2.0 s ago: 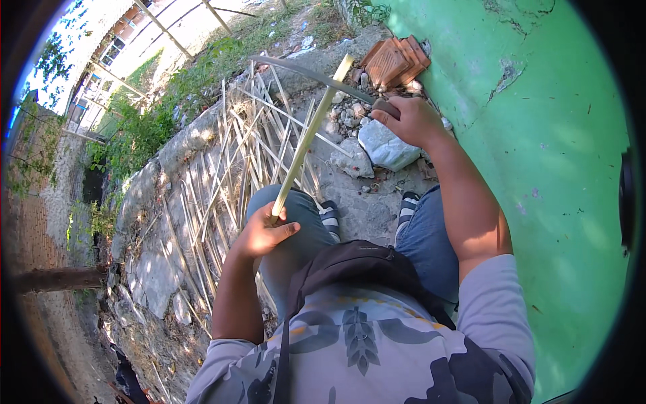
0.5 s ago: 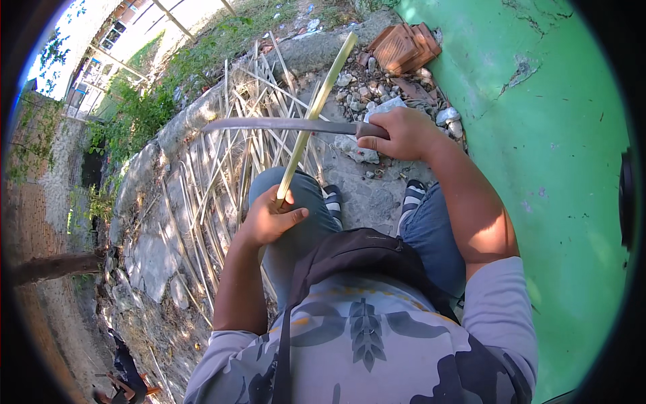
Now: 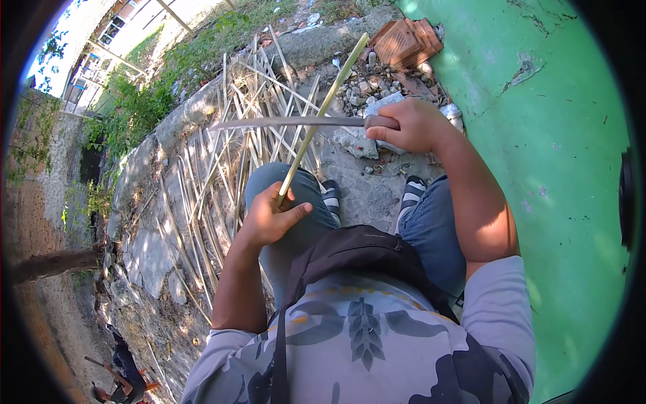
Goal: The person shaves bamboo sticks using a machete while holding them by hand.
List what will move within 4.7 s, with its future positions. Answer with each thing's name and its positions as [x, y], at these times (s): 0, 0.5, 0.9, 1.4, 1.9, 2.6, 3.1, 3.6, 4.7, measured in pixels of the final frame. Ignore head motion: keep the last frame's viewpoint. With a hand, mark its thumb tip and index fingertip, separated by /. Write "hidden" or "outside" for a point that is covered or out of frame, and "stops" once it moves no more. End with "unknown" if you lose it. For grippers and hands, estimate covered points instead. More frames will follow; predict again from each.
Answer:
machete with wooden handle: [303, 120] [314, 91] [298, 123] [309, 112] [319, 94] [328, 80] [323, 88] [301, 112] [307, 113]
right hand: [374, 130]/[393, 127] [370, 123]/[392, 119] [361, 147]/[378, 135] [366, 142]/[376, 140] [368, 132]/[380, 129] [373, 127]/[388, 125] [379, 131]/[390, 122] [373, 140]/[380, 131] [385, 134]/[389, 124]

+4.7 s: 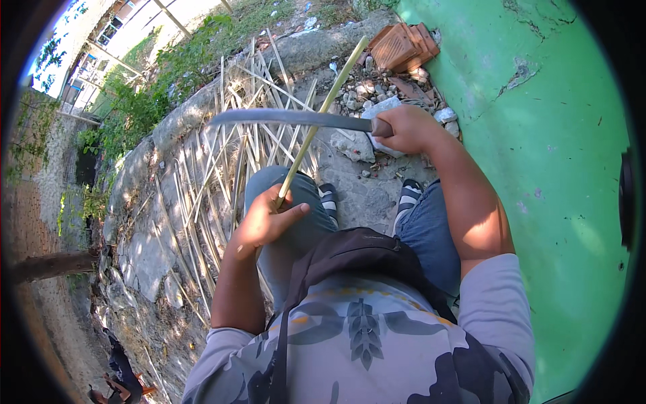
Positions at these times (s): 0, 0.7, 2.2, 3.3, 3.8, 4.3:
machete with wooden handle: [303, 118] [291, 113] [293, 116] [291, 128] [303, 107] [292, 135]
pale bamboo strip: [314, 128] [326, 139] [320, 145] [323, 146] [323, 145] [321, 151]
left hand: [307, 205]/[290, 204] [322, 195]/[310, 186] [322, 205]/[310, 186] [332, 171]/[323, 180] [338, 185]/[321, 177] [335, 191]/[323, 177]
right hand: [380, 137]/[384, 127] [369, 140]/[370, 129] [372, 135]/[372, 128] [371, 142]/[372, 131] [371, 141]/[372, 135] [372, 149]/[371, 144]

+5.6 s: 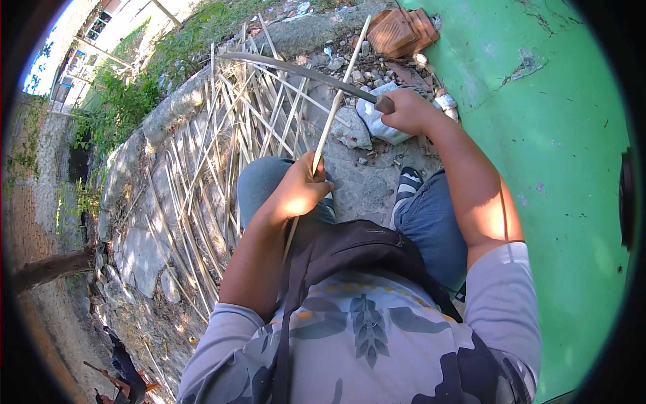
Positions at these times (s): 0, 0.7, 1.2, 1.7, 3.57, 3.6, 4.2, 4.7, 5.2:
machete with wooden handle: [311, 74] [309, 84] [305, 81] [315, 77] [305, 17] [296, 17] [266, 131] [279, 104] [271, 123]
pale bamboo strip: [323, 139] [324, 141] [319, 139] [324, 141] [299, 114] [298, 114] [296, 122] [299, 129] [300, 135]
left hand: [329, 190]/[320, 174] [331, 192]/[322, 174] [332, 193]/[320, 175] [333, 192]/[321, 175] [299, 173]/[296, 185] [295, 177]/[290, 189] [278, 195]/[268, 211] [278, 195]/[268, 211] [283, 198]/[270, 212]
right hand: [381, 123]/[385, 117] [381, 118]/[384, 115] [379, 122]/[377, 115] [389, 117]/[388, 111] [385, 96]/[392, 85] [384, 98]/[391, 86] [348, 153]/[348, 137] [352, 140]/[357, 132] [349, 149]/[350, 141]

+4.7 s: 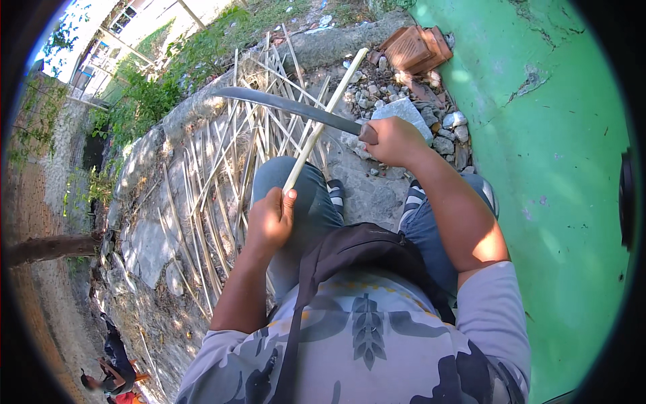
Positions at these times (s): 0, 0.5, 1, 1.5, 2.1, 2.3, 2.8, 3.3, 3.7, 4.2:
machete with wooden handle: [299, 108] [290, 125] [275, 148] [290, 130] [280, 141] [287, 125] [275, 146] [297, 110] [299, 107] [302, 100]
right hand: [364, 146]/[369, 140] [361, 155]/[363, 147] [357, 162]/[355, 155] [364, 161]/[361, 155] [358, 159]/[359, 152] [357, 157]/[359, 151] [359, 162]/[358, 156] [363, 149]/[366, 145] [371, 148]/[370, 141] [368, 147]/[369, 140]

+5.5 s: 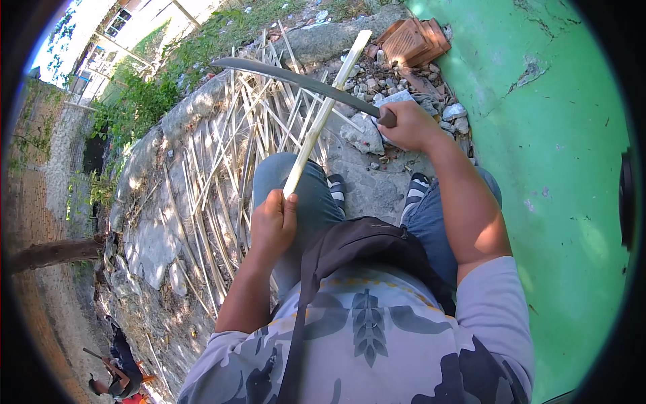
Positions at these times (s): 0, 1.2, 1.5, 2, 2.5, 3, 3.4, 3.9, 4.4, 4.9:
machete with wooden handle: [309, 83] [295, 106] [322, 61] [309, 83] [299, 89] [289, 101] [300, 85] [297, 93] [316, 62] [285, 117]
pale bamboo strip: [317, 124] [303, 118] [312, 119] [319, 124] [318, 125] [318, 127] [320, 125] [316, 122] [315, 118] [294, 134]
left hand: [292, 195]/[285, 203] [280, 192]/[280, 207] [284, 193]/[282, 207] [291, 192]/[285, 204] [289, 195]/[284, 207] [289, 197]/[284, 206] [290, 198]/[284, 207] [286, 195]/[285, 203] [284, 196]/[284, 199] [281, 181]/[289, 195]
right hand: [378, 132]/[381, 125] [380, 132]/[381, 124] [383, 123]/[387, 117] [375, 136]/[378, 130] [371, 130]/[377, 124] [371, 131]/[373, 124] [375, 126]/[377, 118] [379, 132]/[381, 123] [389, 115]/[393, 108] [373, 136]/[372, 127]

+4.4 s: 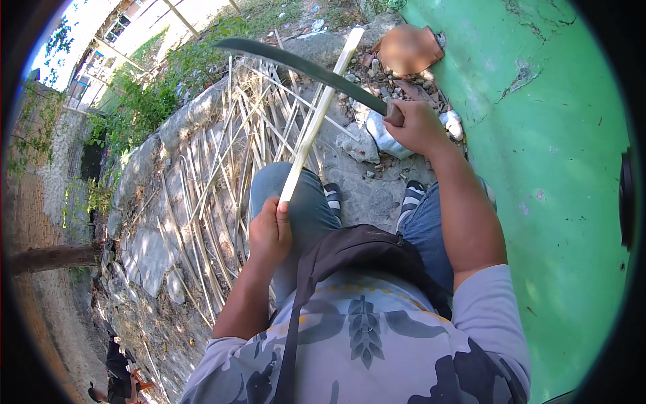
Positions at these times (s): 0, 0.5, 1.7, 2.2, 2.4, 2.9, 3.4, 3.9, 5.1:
machete with wooden handle: [315, 71] [284, 125] [291, 122] [273, 155] [295, 108] [287, 117] [282, 143] [293, 116] [298, 108]
pale bamboo strip: [314, 126] [293, 142] [322, 134] stops
left hand: [283, 203]/[283, 207] [280, 189]/[287, 203] [300, 197]/[297, 190] stops
right hand: [386, 124]/[390, 117] [370, 145]/[369, 136] [367, 151]/[365, 143] [357, 161]/[356, 154] [367, 147]/[366, 137] [363, 147]/[365, 139] [364, 153]/[364, 145] [368, 149]/[367, 142] [371, 143]/[370, 137]

